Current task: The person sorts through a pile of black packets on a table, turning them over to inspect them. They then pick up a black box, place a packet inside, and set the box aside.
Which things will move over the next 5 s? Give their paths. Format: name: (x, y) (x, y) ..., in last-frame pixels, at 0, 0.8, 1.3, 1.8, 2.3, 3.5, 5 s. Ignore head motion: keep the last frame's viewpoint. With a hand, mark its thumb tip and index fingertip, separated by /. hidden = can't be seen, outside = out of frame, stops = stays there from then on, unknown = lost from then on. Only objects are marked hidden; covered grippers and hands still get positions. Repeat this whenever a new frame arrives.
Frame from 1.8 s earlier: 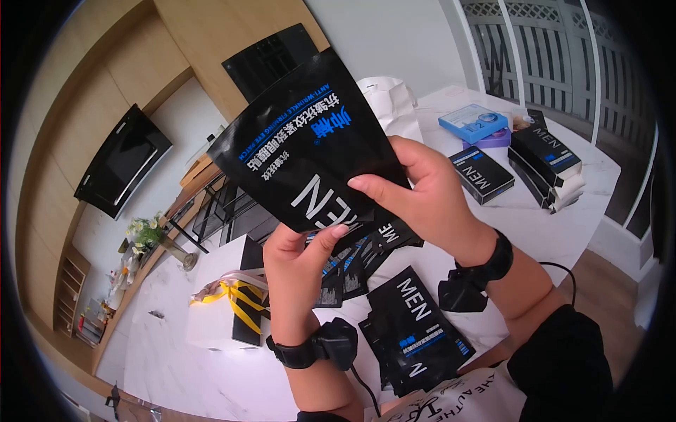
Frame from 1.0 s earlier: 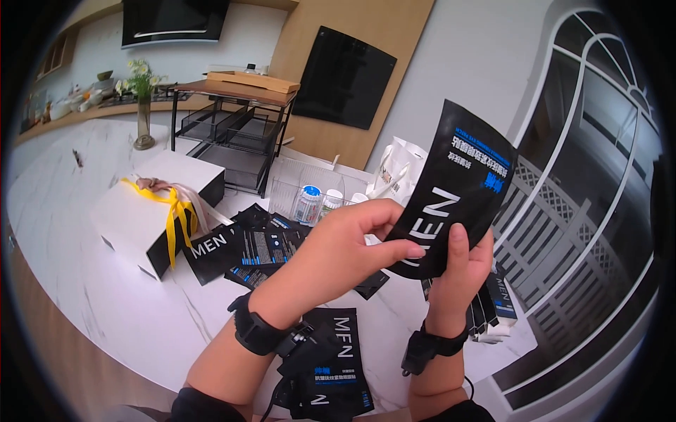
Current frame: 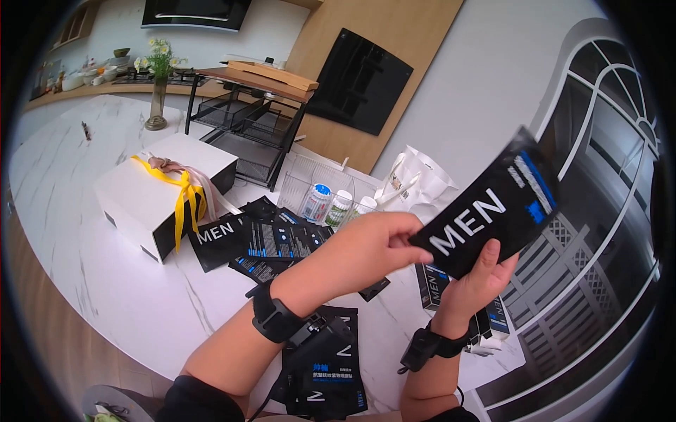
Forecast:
black MEN eye-patch packet: (488, 208) (434, 235) (426, 258) (432, 252) (436, 243) (500, 240) (515, 217)
left hand: (425, 260)/(411, 250) (413, 233)/(405, 224) (425, 243)/(413, 237) (427, 237)/(414, 231) (416, 217)/(407, 213) (422, 236)/(421, 213) (422, 234)/(418, 221)
right hand: (494, 240)/(504, 218) (475, 230)/(471, 209) (463, 230)/(464, 227) (461, 236)/(467, 232) (437, 248)/(455, 243) (448, 241)/(455, 229) (471, 232)/(472, 220)

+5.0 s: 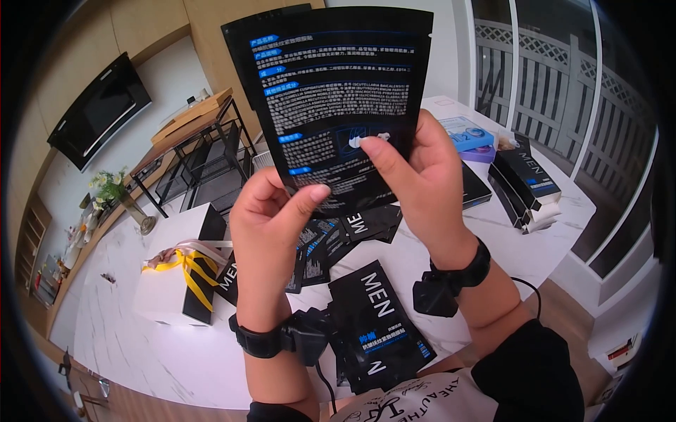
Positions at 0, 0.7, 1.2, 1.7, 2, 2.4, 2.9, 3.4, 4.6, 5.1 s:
black MEN eye-patch packet: (333, 111) (327, 127) (332, 115) (310, 170) (339, 225) (360, 289) (375, 335) stops
black MEN eye-patch packet: (369, 220) (369, 220) (369, 220) (369, 220) (369, 220) (369, 220) (369, 220) (356, 209) (303, 197) (323, 193)
left hand: (320, 186)/(307, 175) (313, 186)/(301, 177) (322, 199)/(309, 185) (268, 181)/(244, 143) (312, 210)/(292, 173) (321, 234)/(312, 218) (320, 233)/(308, 218) (322, 232)/(309, 219) (287, 183)/(285, 179) (304, 189)/(295, 183)
right hand: (366, 145)/(368, 126) (351, 178)/(359, 146) (365, 159)/(375, 127) (338, 190)/(327, 152) (347, 190)/(339, 147) (354, 269)/(347, 248) (364, 294)/(370, 277) (365, 231)/(358, 225) (325, 182)/(344, 127) (335, 173)/(348, 164)

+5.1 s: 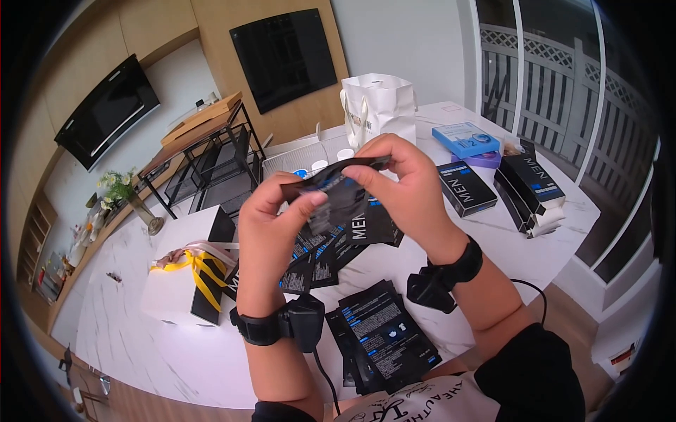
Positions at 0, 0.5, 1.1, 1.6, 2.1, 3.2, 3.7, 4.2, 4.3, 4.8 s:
black MEN eye-patch packet: (338, 195) (344, 201) (337, 188) (338, 198) (344, 191) (335, 155) (318, 143) (344, 127) stops
left hand: (318, 192)/(308, 186) (317, 193)/(310, 187) (306, 181)/(303, 173) (308, 180)/(311, 177) (311, 178)/(314, 173) (311, 176)/(307, 170) (288, 170)/(291, 161) (318, 177)/(319, 178) stops
right hand: (348, 177)/(360, 169) (352, 182)/(359, 167) (344, 186)/(342, 160) (334, 202)/(349, 191) (346, 187)/(350, 165) (349, 184)/(354, 166) (353, 174)/(350, 159) (361, 164)/(359, 149) (365, 158)/(363, 142) (365, 157)/(363, 143)

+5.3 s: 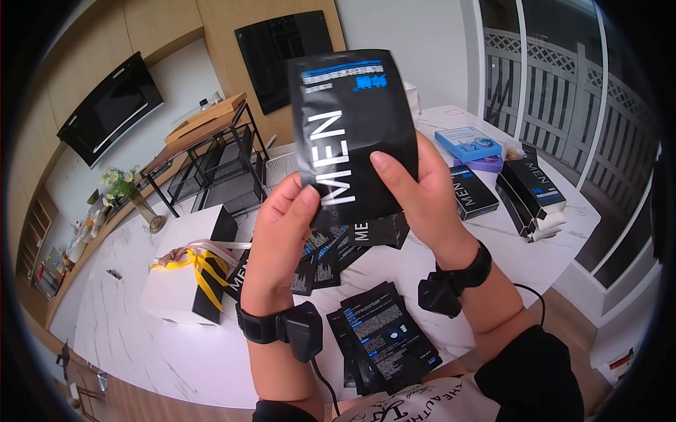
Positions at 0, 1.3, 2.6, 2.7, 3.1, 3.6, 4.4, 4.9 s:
black MEN eye-patch packet: (352, 137) (355, 198) (341, 179) (334, 183) (345, 175) (330, 181) (348, 146) (354, 136)
left hand: (309, 187)/(327, 174) (330, 187)/(328, 186) (325, 181)/(323, 168) (326, 183)/(323, 171) (336, 192)/(329, 175) (321, 184)/(315, 168) (321, 183)/(317, 176) (323, 181)/(319, 164)
right hand: (377, 160)/(370, 140) (370, 159)/(377, 162) (363, 165)/(363, 156) (355, 182)/(359, 173) (368, 162)/(370, 156) (356, 184)/(362, 166) (366, 170)/(366, 149) (373, 161)/(373, 138)

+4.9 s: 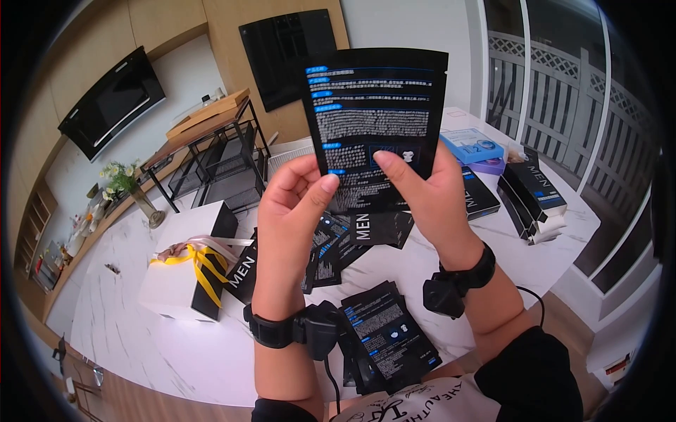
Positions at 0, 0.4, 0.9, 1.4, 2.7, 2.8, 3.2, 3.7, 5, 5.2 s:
black MEN eye-patch packet: (375, 129) (342, 109) (328, 110) (343, 100) (336, 181) (347, 197) (371, 292) (378, 345) stops
black MEN eye-patch packet: (376, 224) (376, 224) (376, 224) (376, 224) (376, 224) (376, 224) (376, 224) (370, 222) (340, 200) (357, 197)
left hand: (330, 177)/(326, 160) (324, 175)/(318, 174) (322, 176)/(317, 174) (329, 180)/(325, 175) (344, 201)/(340, 179) (348, 202)/(336, 177) (304, 185)/(292, 171) (317, 194)/(311, 186) (320, 180)/(319, 174) (330, 188)/(326, 183)
right hand: (381, 159)/(381, 136) (367, 166)/(371, 139) (367, 173)/(368, 148) (373, 165)/(371, 142) (376, 166)/(381, 117) (376, 168)/(377, 124) (356, 261)/(340, 244) (369, 243)/(371, 216) (361, 168)/(361, 160) (370, 162)/(370, 158)

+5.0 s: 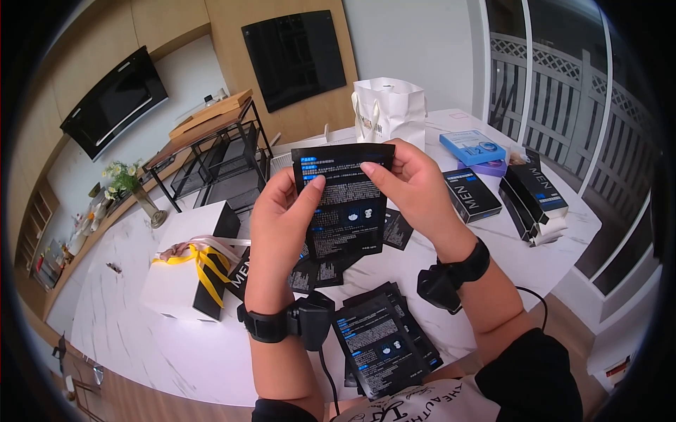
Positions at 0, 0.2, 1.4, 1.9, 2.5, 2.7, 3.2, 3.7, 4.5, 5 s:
black MEN eye-patch packet: (344, 200) (361, 198) (358, 195) (353, 194) (346, 182) (364, 167) (359, 169) (352, 164) (350, 137) (343, 148)
left hand: (323, 181)/(322, 175) (333, 189)/(330, 184) (345, 190)/(336, 182) (335, 185)/(325, 180) (334, 186)/(329, 176) (345, 193)/(339, 181) (342, 190)/(338, 177) (345, 190)/(340, 173) (328, 179)/(323, 174) (329, 180)/(325, 174)
right hand: (364, 169)/(364, 161) (374, 163)/(373, 160) (371, 176)/(377, 168) (372, 165)/(372, 154) (365, 179)/(373, 174) (377, 163)/(380, 155) (378, 164)/(382, 154) (374, 171)/(372, 155) (363, 183)/(369, 162) (358, 199)/(375, 190)

